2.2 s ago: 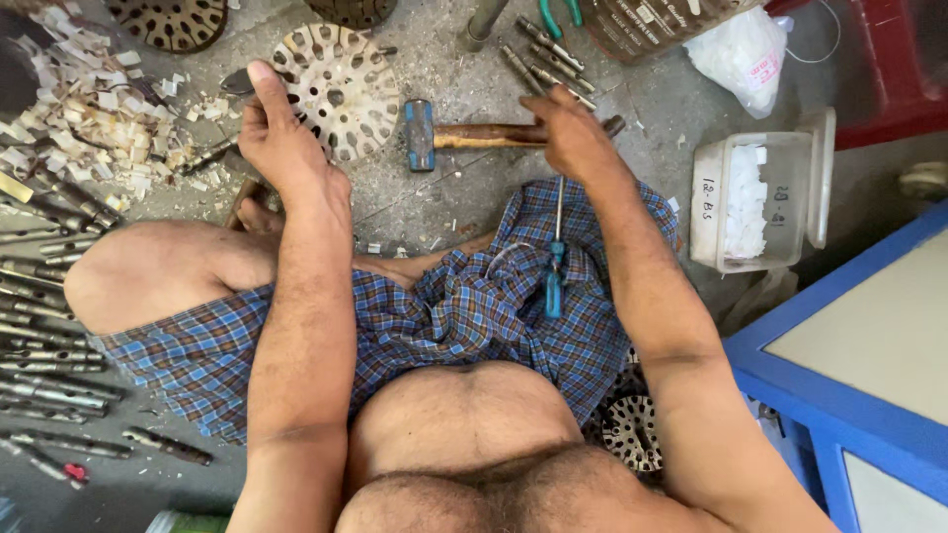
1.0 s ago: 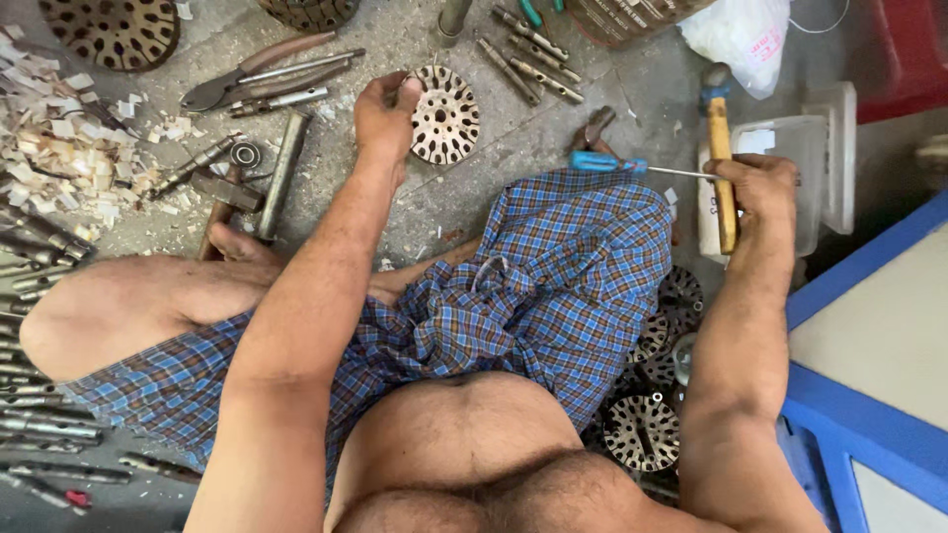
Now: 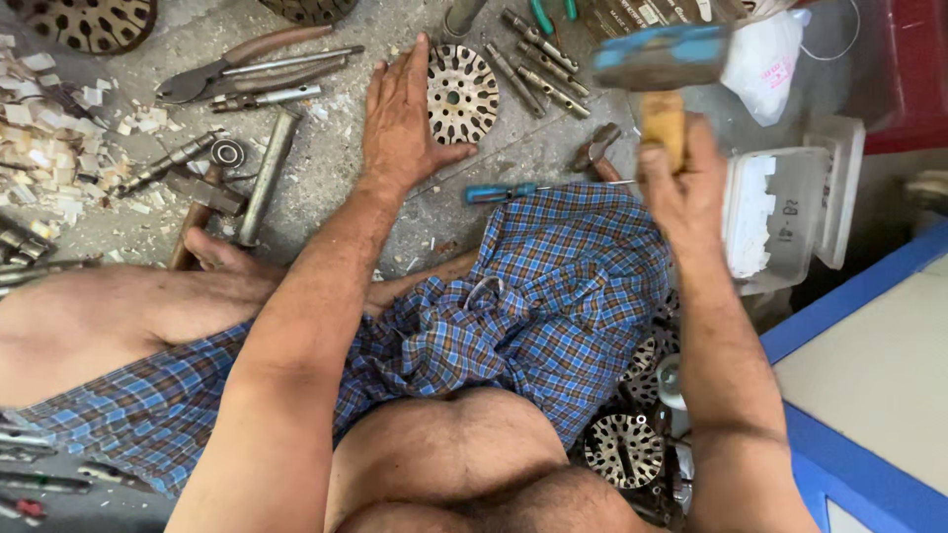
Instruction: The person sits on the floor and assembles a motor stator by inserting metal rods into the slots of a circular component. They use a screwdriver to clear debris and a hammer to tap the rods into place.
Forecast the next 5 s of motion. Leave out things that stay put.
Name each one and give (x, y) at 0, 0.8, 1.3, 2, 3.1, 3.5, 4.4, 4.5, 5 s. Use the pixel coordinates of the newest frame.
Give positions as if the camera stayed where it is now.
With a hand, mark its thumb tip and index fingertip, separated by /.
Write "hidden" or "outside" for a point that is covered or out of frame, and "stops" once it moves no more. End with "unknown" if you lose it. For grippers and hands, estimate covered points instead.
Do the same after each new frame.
round slotted metal stator core: (458, 95) (454, 95) (458, 93) (459, 97) (457, 107) (457, 105) (458, 105) (446, 101) (383, 136)
blue-headed hammer with wooden handle: (664, 118) (516, 109) (524, 111) (533, 108) (536, 123) (509, 131) (659, 130) (658, 130) (658, 148)
left hand: (472, 155)/(413, 35) (469, 155)/(414, 38) (471, 157)/(417, 40) (469, 154)/(425, 37) (457, 163)/(418, 62) (455, 165)/(417, 59) (468, 164)/(438, 45) (461, 162)/(427, 38) (371, 172)/(321, 111)
right hand: (646, 140)/(659, 115) (511, 123)/(531, 103) (512, 126)/(529, 94) (524, 124)/(548, 102) (520, 136)/(541, 113) (497, 144)/(516, 119) (648, 144)/(679, 118) (635, 134)/(665, 101) (552, 70)/(549, 54)

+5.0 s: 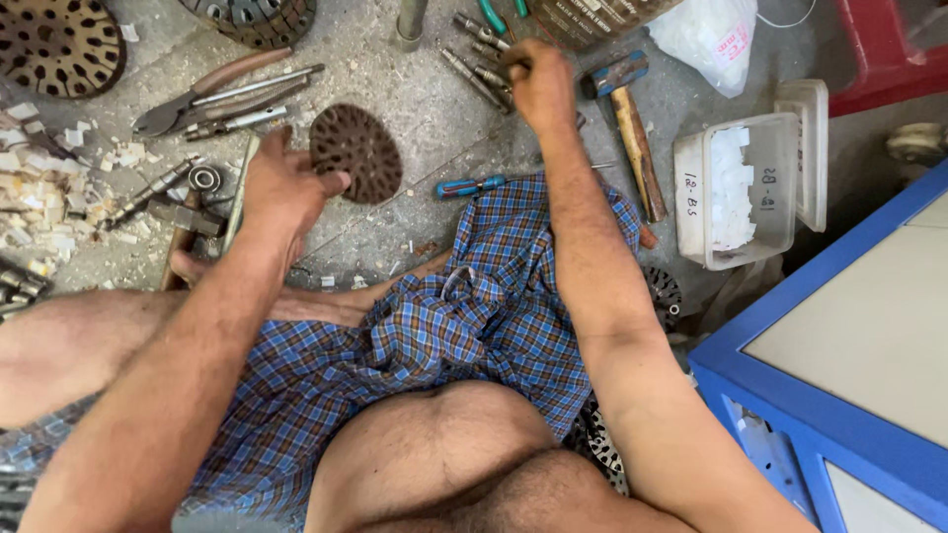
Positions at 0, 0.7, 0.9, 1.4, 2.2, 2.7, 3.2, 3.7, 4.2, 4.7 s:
round slotted metal stator core: (355, 152) (366, 162) (373, 145) (362, 123) (361, 133) (361, 137) (337, 141) (356, 149) (361, 150) (356, 128)
hollow steel shaft: (489, 56) (489, 56) (502, 63) (383, 123) (349, 145) (352, 146) (363, 142) (364, 187) (340, 218) outside
left hand: (346, 187)/(294, 135) (352, 166)/(325, 149) (357, 149)/(331, 135) (340, 132)/(313, 117) (342, 139)/(321, 118) (349, 146)/(331, 122) (317, 139)/(300, 124) (316, 142)/(306, 120) (356, 141)/(332, 121) (368, 131)/(351, 122)
right hand: (515, 73)/(510, 58) (493, 79)/(498, 61) (494, 54)/(506, 28) (454, 107)/(456, 73) (382, 153)/(377, 125) (382, 157)/(380, 128) (464, 109)/(467, 91) (378, 170)/(406, 145) (398, 200)/(385, 169) (126, 133)/(108, 109)

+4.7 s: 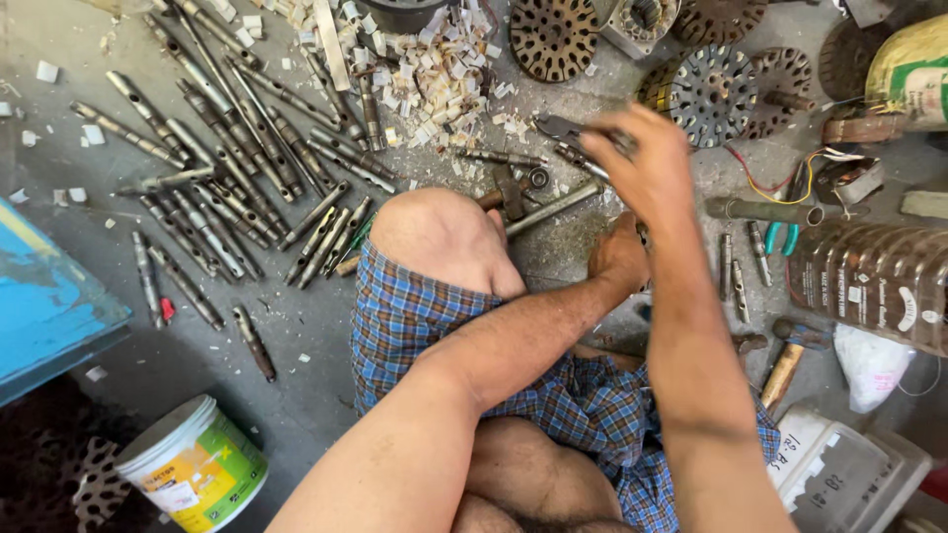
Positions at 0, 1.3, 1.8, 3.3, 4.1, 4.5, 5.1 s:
round slotted metal stator core: (641, 237) (643, 257) (655, 269) stops
hollow steel shaft: (622, 142) (707, 310) (690, 295) (667, 305) (665, 296) (663, 292) (691, 322)
left hand: (653, 248)/(638, 229) (646, 232)/(633, 222) (649, 265)/(646, 249) (649, 260)/(640, 241) stops
right hand: (587, 143)/(592, 124) (686, 289)/(689, 283) (661, 279)/(669, 273) (653, 301)/(668, 273) (651, 283)/(657, 270) (641, 279)/(654, 275) (700, 312)/(710, 298)

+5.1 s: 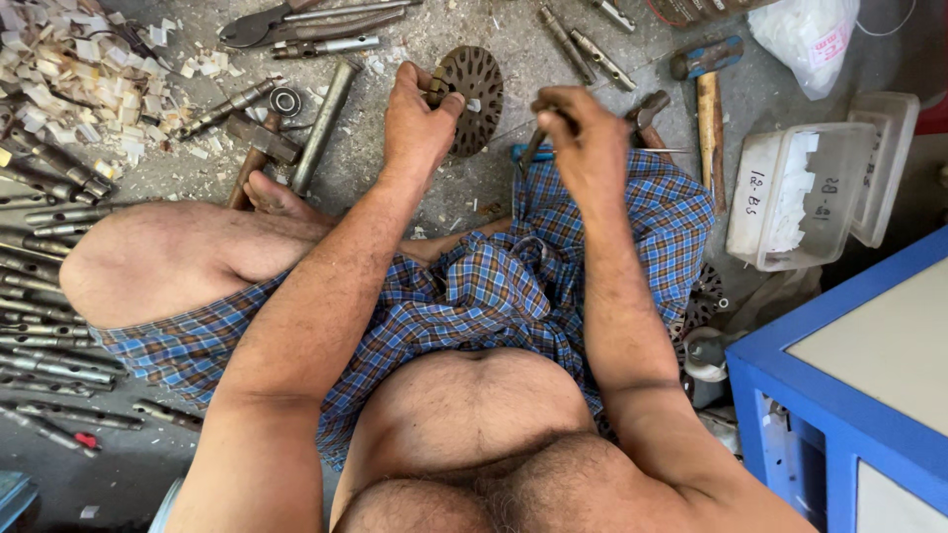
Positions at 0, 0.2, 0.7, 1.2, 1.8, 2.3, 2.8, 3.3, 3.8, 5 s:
round slotted metal stator core: (467, 101) (466, 102) (466, 101) (465, 102) (469, 107) (482, 116) (483, 113) (492, 112) (501, 99) (501, 97)
hollow steel shaft: (539, 135) (542, 107) (514, 103) (511, 113) (510, 120) (516, 132) (506, 128) (506, 121) stops
left hand: (458, 98)/(435, 85) (459, 98)/(435, 86) (458, 99)/(437, 87) (458, 99)/(435, 84) (464, 94)/(442, 92) (465, 105)/(447, 70) (473, 102)/(457, 70) (481, 104)/(465, 73) (490, 90)/(472, 61) (487, 86)/(480, 70)
right hand: (540, 117)/(541, 94) (561, 96)/(569, 79) (542, 95)/(553, 83) (531, 112)/(545, 110) (524, 131)/(529, 119) (505, 137)/(512, 123) (501, 139)/(509, 109) (500, 134)/(513, 119) (502, 128)/(520, 101) (501, 115)/(520, 119)

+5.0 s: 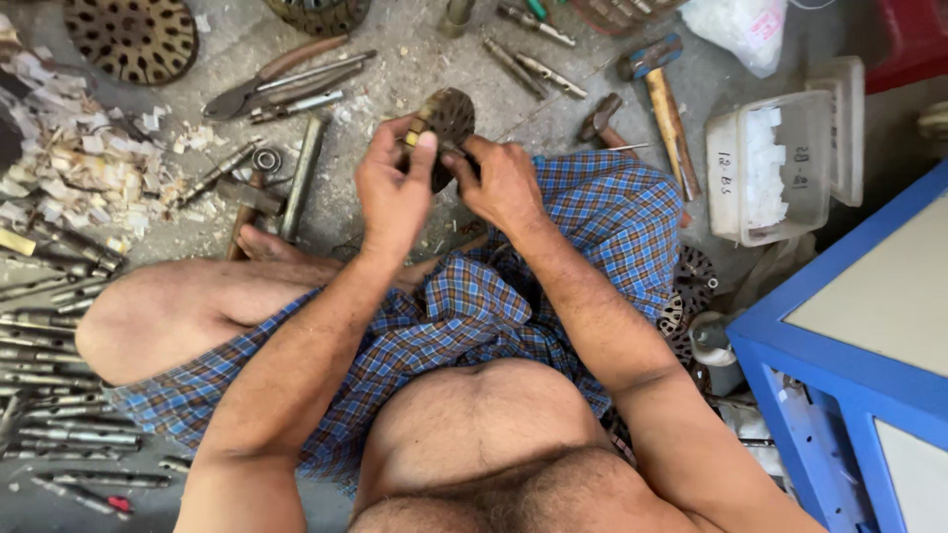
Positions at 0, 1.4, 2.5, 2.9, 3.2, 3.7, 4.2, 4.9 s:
round slotted metal stator core: (440, 138) (486, 185) (431, 137) (430, 140) (419, 128) (423, 134) (441, 133) (451, 131)
hollow steel shaft: (450, 151) (465, 182) (442, 143) (440, 147) (434, 130) (442, 138) (449, 142) (463, 150)
left hand: (422, 131)/(414, 116) (438, 183)/(481, 155) (415, 111)/(414, 117) (407, 114)/(413, 120) (409, 114)/(413, 120) (410, 109)/(413, 114) (423, 105)/(422, 124) (432, 103)/(432, 111)
right hand: (445, 153)/(465, 153) (560, 90)/(495, 151) (421, 133)/(439, 87) (416, 160)/(426, 138) (422, 153)/(429, 131) (420, 152)/(422, 132) (444, 145)/(450, 128) (473, 156)/(481, 140)

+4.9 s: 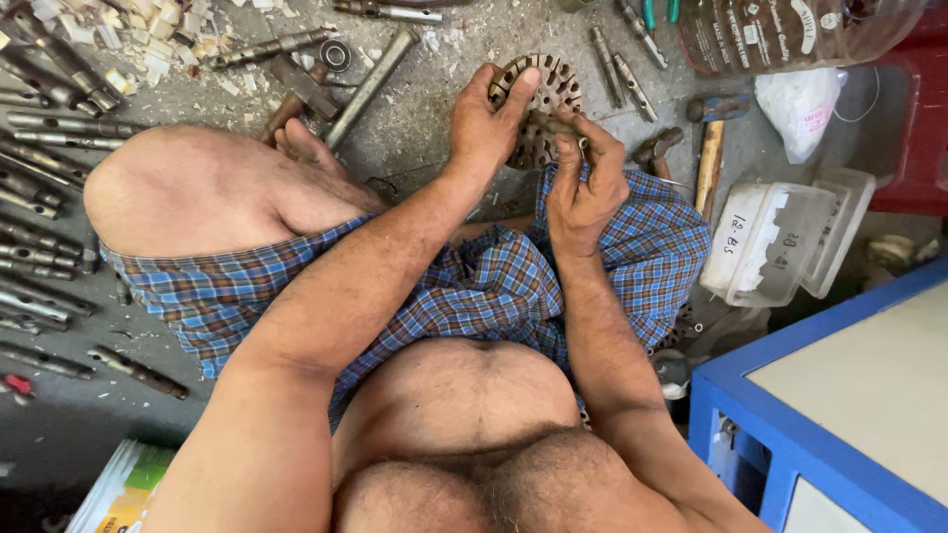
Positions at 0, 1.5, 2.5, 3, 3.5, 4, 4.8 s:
round slotted metal stator core: (535, 110) (558, 77) (544, 72) (554, 94) (540, 89) stops
hollow steel shaft: (561, 129) hidden outside (637, 107) (569, 108) (575, 108) (566, 117)
small white paper shim: hidden hidden outside (588, 76) (549, 93) (547, 93) hidden
left hand: (531, 75)/(520, 84) (558, 99)/(528, 75) (572, 91)/(546, 70) (553, 82)/(529, 63) (530, 77)/(523, 68) (533, 81)/(521, 68) (538, 90)/(525, 70)
right hand: (569, 138)/(583, 126) (164, 46)/(127, 9) outside (584, 90)/(597, 81) (556, 107)/(558, 89) (556, 102)/(563, 89) (565, 118)/(555, 96)

